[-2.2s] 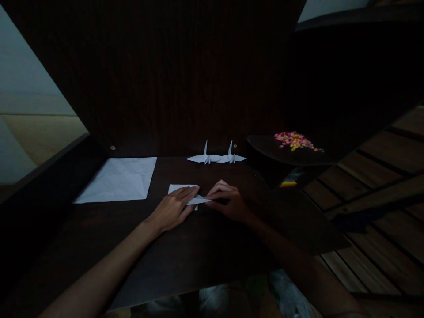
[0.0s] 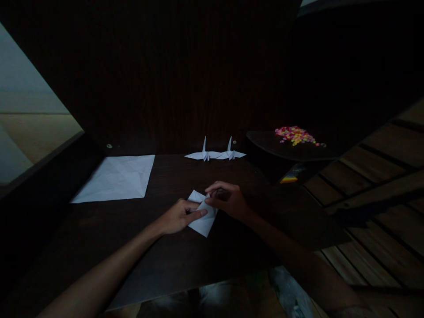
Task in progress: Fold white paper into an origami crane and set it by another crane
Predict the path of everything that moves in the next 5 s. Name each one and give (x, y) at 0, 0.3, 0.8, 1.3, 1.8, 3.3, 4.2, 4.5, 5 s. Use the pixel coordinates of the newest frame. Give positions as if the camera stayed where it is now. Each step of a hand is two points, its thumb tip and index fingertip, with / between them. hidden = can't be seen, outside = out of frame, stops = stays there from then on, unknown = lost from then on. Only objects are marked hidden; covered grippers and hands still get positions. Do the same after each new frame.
left hand: (206, 213)/(197, 224) (206, 212)/(197, 223) (206, 209)/(203, 213) (207, 210)/(203, 216) (207, 211)/(203, 218) (205, 203)/(206, 205) (204, 201)/(207, 197) stops
right hand: (206, 202)/(207, 196) (206, 201)/(209, 202) (206, 200)/(205, 199) (205, 200)/(208, 204) (205, 200)/(209, 204) (204, 198)/(205, 202) stops

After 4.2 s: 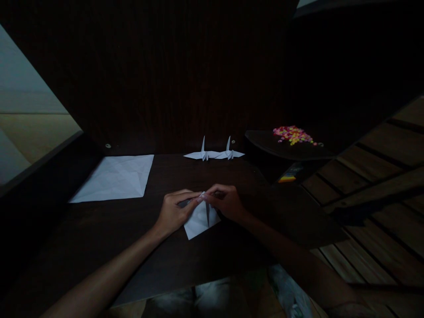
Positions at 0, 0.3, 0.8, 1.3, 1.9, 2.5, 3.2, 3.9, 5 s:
partly folded white origami paper: (201, 216) (200, 217) (199, 219) (199, 219) (192, 201) (192, 218) (205, 230) (204, 236) (201, 239)
left hand: (203, 201)/(205, 196) (203, 202)/(203, 196) (204, 203)/(203, 196) (203, 202)/(203, 199) (190, 188)/(189, 186) (200, 196)/(196, 197) (200, 197)/(200, 199) (202, 198)/(205, 201) (202, 201)/(204, 201)
right hand: (202, 198)/(205, 199) (201, 198)/(204, 200) (202, 198)/(204, 201) (201, 198)/(204, 201) (199, 203)/(200, 193) (199, 206)/(199, 198) (204, 191)/(205, 196) stops

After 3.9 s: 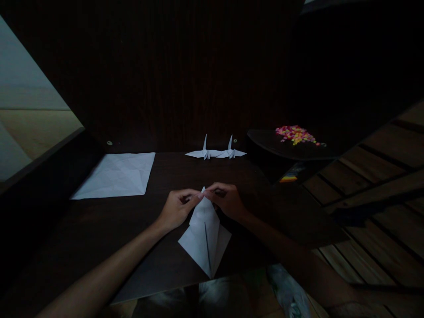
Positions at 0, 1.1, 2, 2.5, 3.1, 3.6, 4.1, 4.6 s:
partly folded white origami paper: (205, 234) (203, 237) (201, 238) (203, 237) (200, 235) (198, 234) (193, 238) (195, 238)

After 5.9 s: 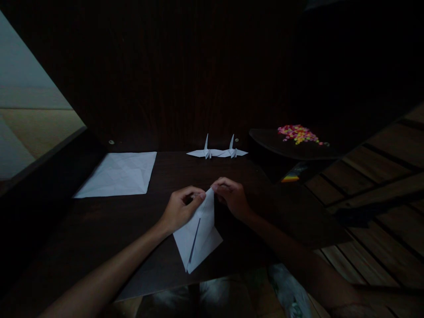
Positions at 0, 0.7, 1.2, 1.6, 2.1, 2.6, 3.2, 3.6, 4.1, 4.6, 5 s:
partly folded white origami paper: (199, 231) (200, 231) (198, 226) (201, 225) (204, 226) (205, 215) (201, 220) stops
left hand: (205, 196)/(206, 197) (205, 198)/(206, 199) (200, 191)/(200, 194) (203, 194)/(203, 196) (203, 196)/(204, 196) (200, 201)/(200, 201) (197, 206)/(194, 211) (200, 210)/(193, 216) (199, 208)/(193, 212) (198, 208)/(191, 212) (199, 207)/(188, 213)
right hand: (213, 187)/(214, 191) (209, 192)/(212, 196) (209, 191)/(209, 195) (209, 190)/(210, 195) (206, 195)/(206, 199) (210, 189)/(211, 193) (206, 208)/(214, 208) stops

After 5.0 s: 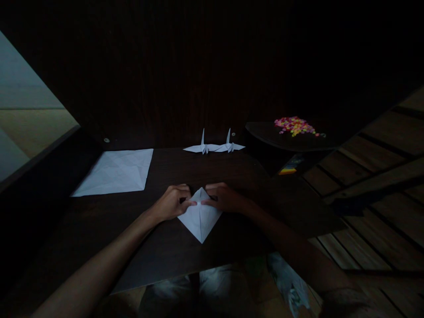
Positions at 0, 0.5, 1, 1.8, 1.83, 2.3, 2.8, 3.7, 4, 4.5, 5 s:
partly folded white origami paper: (201, 215) (200, 215) (203, 216) (207, 214) (207, 214) (207, 217) (207, 217) (208, 217) (207, 216) (204, 223) (203, 217)
left hand: (196, 201)/(186, 208) (197, 201)/(189, 207) (198, 202)/(191, 208) (199, 202)/(194, 209) (199, 202)/(194, 209) (203, 203)/(197, 208) (203, 202)/(196, 211) (204, 203)/(200, 210) (203, 204)/(200, 210) (203, 201)/(200, 207) (200, 195)/(197, 199)
right hand: (203, 203)/(214, 204) (202, 203)/(209, 204) (199, 199)/(205, 202) (196, 203)/(198, 203) (196, 202)/(199, 203) (197, 201)/(199, 202) (198, 202)/(200, 202) (200, 199)/(200, 202) (201, 198)/(202, 201) (202, 193)/(204, 196) (205, 187)/(205, 190)

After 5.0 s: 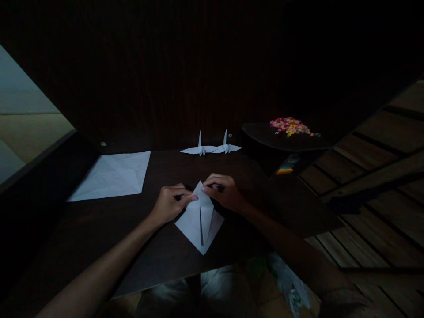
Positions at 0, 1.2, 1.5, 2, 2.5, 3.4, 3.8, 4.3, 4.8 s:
partly folded white origami paper: (201, 219) (196, 213) (195, 211) (194, 211) (196, 211) (194, 210) (194, 206) stops
left hand: (197, 197)/(195, 201) (187, 197)/(182, 203) (187, 198)/(184, 201) (185, 208)/(188, 206) (197, 224)/(197, 206) (187, 200)/(195, 190) (188, 200)/(192, 195) (191, 214)/(195, 190) (192, 219)/(195, 189)
right hand: (202, 189)/(203, 192) (202, 201)/(205, 200) (202, 199)/(202, 200) (208, 206)/(199, 204) (200, 220)/(200, 205) (201, 198)/(200, 200) (200, 199)/(199, 193) (196, 228)/(192, 191) (199, 215)/(192, 192)

